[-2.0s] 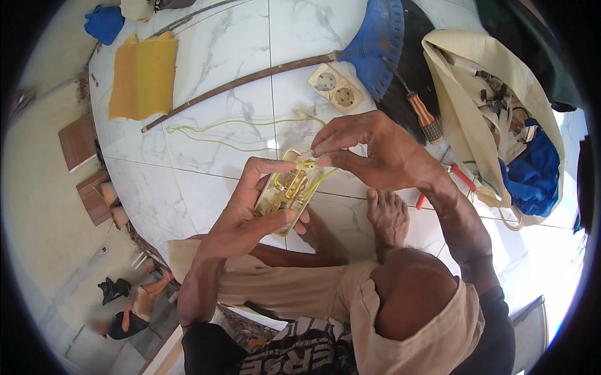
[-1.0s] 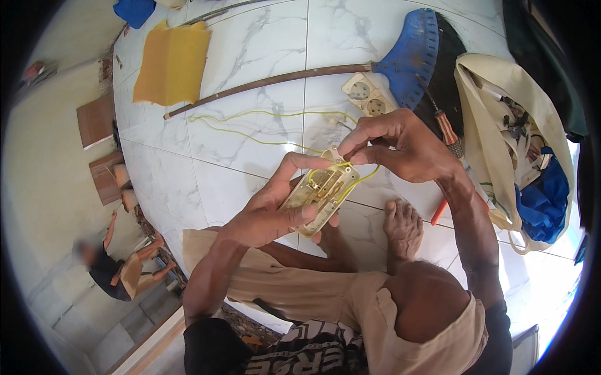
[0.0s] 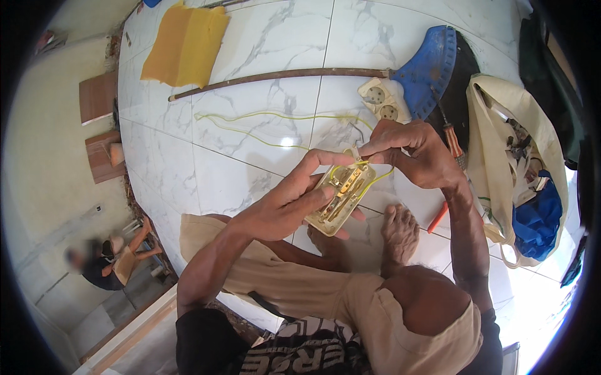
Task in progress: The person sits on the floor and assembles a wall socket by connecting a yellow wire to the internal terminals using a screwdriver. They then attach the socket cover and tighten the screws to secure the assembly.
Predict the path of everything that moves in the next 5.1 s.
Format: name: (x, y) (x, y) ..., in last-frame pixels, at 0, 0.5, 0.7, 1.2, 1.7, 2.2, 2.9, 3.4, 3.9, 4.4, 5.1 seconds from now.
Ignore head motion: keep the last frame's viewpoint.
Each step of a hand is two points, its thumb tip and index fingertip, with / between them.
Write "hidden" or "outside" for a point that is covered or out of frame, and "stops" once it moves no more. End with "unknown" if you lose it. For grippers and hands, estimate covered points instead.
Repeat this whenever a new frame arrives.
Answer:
cream socket base with brass terminals: (340, 192) (336, 193) (334, 193) (331, 192) (331, 191) (332, 194) (328, 192) stops
yellow wire: (310, 117) (333, 110) (333, 99) (336, 113) (331, 110) (330, 118) (339, 112) (342, 112) (342, 115) stops
left hand: (333, 187)/(352, 161) (321, 187)/(340, 167) (318, 187)/(340, 167) (318, 187)/(340, 167) (321, 184)/(342, 163) (326, 186)/(344, 166) (331, 204)/(337, 169) (329, 204)/(333, 167) stops
right hand: (376, 161)/(360, 152) (371, 160)/(358, 159) (373, 155)/(363, 156) (370, 167)/(369, 156) (370, 191)/(359, 179) (373, 191)/(361, 182) (374, 189)/(360, 178) (371, 177)/(370, 168) (358, 163)/(358, 161) (353, 160)/(353, 156) (376, 151)/(369, 135)

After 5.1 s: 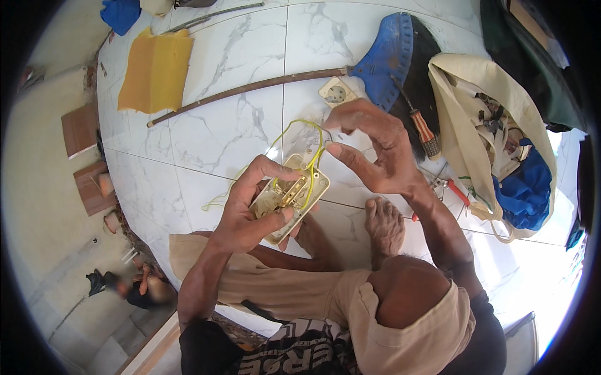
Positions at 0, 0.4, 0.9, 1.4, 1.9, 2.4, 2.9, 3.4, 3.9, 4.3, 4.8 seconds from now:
cream socket base with brass terminals: (291, 197) (292, 198) (288, 190) (286, 190) (287, 189) (284, 187) stops
yellow wire: (292, 122) (290, 127) (282, 120) (281, 121) (281, 121) (273, 120) (267, 117) (274, 123) (278, 123) (268, 118) (262, 119)
left hand: (293, 209)/(292, 174) (294, 209)/(295, 177) (289, 201)/(291, 167) (291, 196)/(289, 162) (292, 194)/(290, 162) (287, 193)/(286, 159) (287, 191)/(286, 159) (289, 189)/(287, 159) (289, 189)/(287, 158) (293, 191)/(288, 159) (293, 194)/(289, 162)
right hand: (334, 149)/(323, 135) (328, 157)/(321, 154) (326, 165)/(320, 157) (329, 158)/(319, 150) (334, 163)/(319, 155) (328, 164)/(308, 152) (324, 158)/(316, 148) (330, 161)/(311, 145) (312, 175)/(307, 147) (311, 180)/(303, 140) (310, 180)/(301, 144)

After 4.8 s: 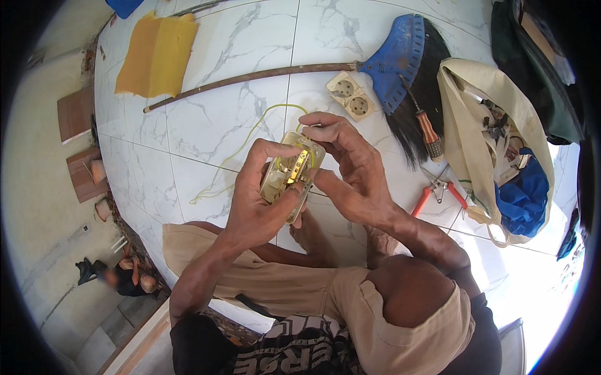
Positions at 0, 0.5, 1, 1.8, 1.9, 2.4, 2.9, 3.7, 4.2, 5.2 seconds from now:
cream socket base with brass terminals: (292, 175) (294, 172) (293, 172) (292, 175) (287, 173) (287, 180) (286, 181) (285, 180) (265, 160) (287, 168)
yellow wire: (270, 107) (264, 102) (258, 101) (264, 104) (268, 103) (290, 108) (287, 108) (284, 115) (264, 97) (261, 89)
left hand: (297, 187)/(295, 153) (298, 188)/(296, 154) (299, 187)/(295, 156) (297, 186)/(292, 152) (293, 183)/(288, 149) (287, 190)/(287, 154) (285, 193)/(286, 157) (287, 196)/(290, 167) (270, 170)/(264, 141) (294, 185)/(290, 155)
right hand: (316, 173)/(310, 136) (313, 172)/(312, 139) (319, 174)/(310, 135) (317, 169)/(304, 133) (316, 163)/(301, 127) (315, 140)/(309, 136) (311, 143)/(312, 135) (314, 149)/(308, 144) (291, 110)/(285, 102) (425, 140)/(432, 130)

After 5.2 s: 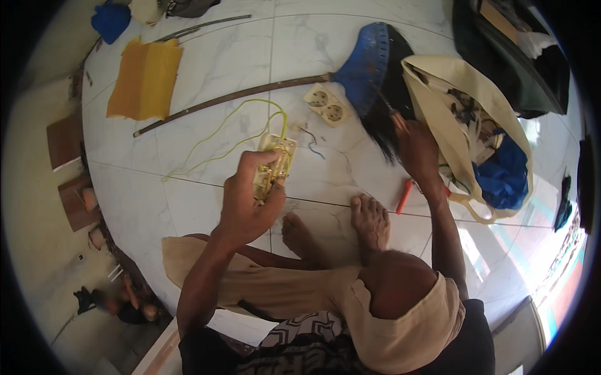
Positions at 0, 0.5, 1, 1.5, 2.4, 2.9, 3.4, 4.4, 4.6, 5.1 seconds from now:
cream socket base with brass terminals: (274, 169) (277, 156) (279, 156) (279, 156) (276, 160) (273, 158) (274, 157) (286, 172) (288, 166) (282, 160)
yellow wire: (246, 100) (238, 85) (238, 86) (238, 82) (231, 80) (226, 79) (236, 82) (264, 88) (265, 82) (257, 78)
orange-handled screwdriver: (395, 116) (367, 159) (361, 162) (360, 162) (357, 174) (355, 170) (354, 169) (327, 108) (331, 102) (328, 109)
left hand: (282, 184)/(275, 157) (283, 174)/(283, 147) (284, 175)/(283, 147) (283, 176)/(284, 148) (282, 180)/(289, 147) (279, 178)/(285, 147) (277, 178)/(278, 145) (290, 192)/(275, 149) (296, 185)/(290, 149) (291, 151)/(295, 160)
right hand: (400, 134)/(406, 124) (381, 181)/(372, 145) (379, 181)/(363, 151) (378, 181)/(361, 150) (375, 197)/(372, 172) (376, 198)/(372, 174) (371, 185)/(365, 185) (303, 139)/(310, 147) (311, 130)/(315, 137) (305, 138)/(312, 143)

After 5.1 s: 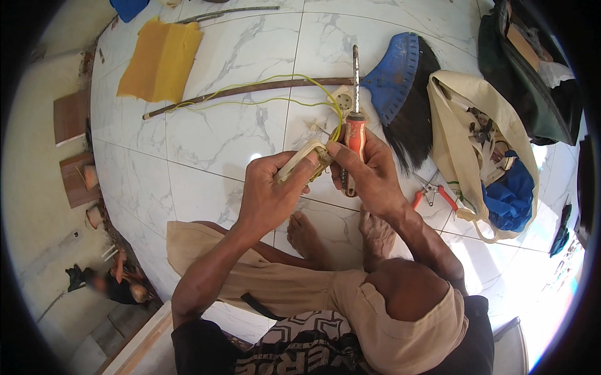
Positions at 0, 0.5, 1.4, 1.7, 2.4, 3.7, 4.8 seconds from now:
cream socket base with brass terminals: (303, 164) (300, 164) (276, 135) (271, 133) (270, 131) stops
yellow wire: (286, 76) (284, 73) (239, 53) (233, 53) (232, 55) (224, 56) (225, 52)
orange-handled screwdriver: (356, 118) (351, 118) (369, 161) (360, 162) (360, 162) (347, 160) (345, 160)
left hand: (314, 156)/(315, 165) (309, 154)/(312, 166) (282, 125)/(285, 144) (278, 124)/(279, 144) (278, 124)/(278, 145) (277, 128)/(271, 137) (275, 126)/(266, 134)
right hand: (330, 144)/(335, 150) (327, 145)/(331, 149) (387, 189)/(385, 156) (381, 191)/(376, 158) (381, 188)/(373, 156) (364, 194)/(365, 167) (363, 187)/(366, 159)

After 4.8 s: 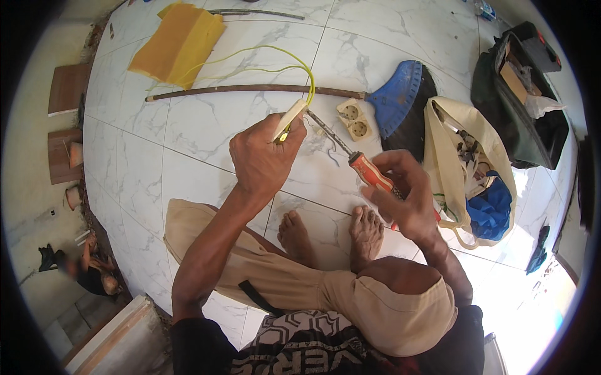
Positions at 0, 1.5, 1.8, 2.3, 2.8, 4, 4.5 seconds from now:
cream socket base with brass terminals: (288, 123) (287, 133) (291, 135) (292, 130) (303, 118) stops
yellow wire: (265, 46) (296, 50) (293, 49) (274, 30) (277, 24) stops
orange-handled screwdriver: (356, 158) (359, 92) (364, 93) (374, 116) (381, 164) (385, 153) (382, 152)
left hand: (297, 121)/(286, 128) (285, 106)/(298, 121) (311, 140)/(301, 126) (315, 134)/(300, 114) (324, 114)/(300, 110) (320, 112)/(300, 105) (320, 115)/(300, 103)
right hand: (370, 183)/(374, 160) (325, 110)/(334, 112) (317, 122)/(338, 112) (365, 143)/(374, 110) (389, 187)/(388, 153) (396, 180)/(386, 150) (399, 171)/(382, 151)

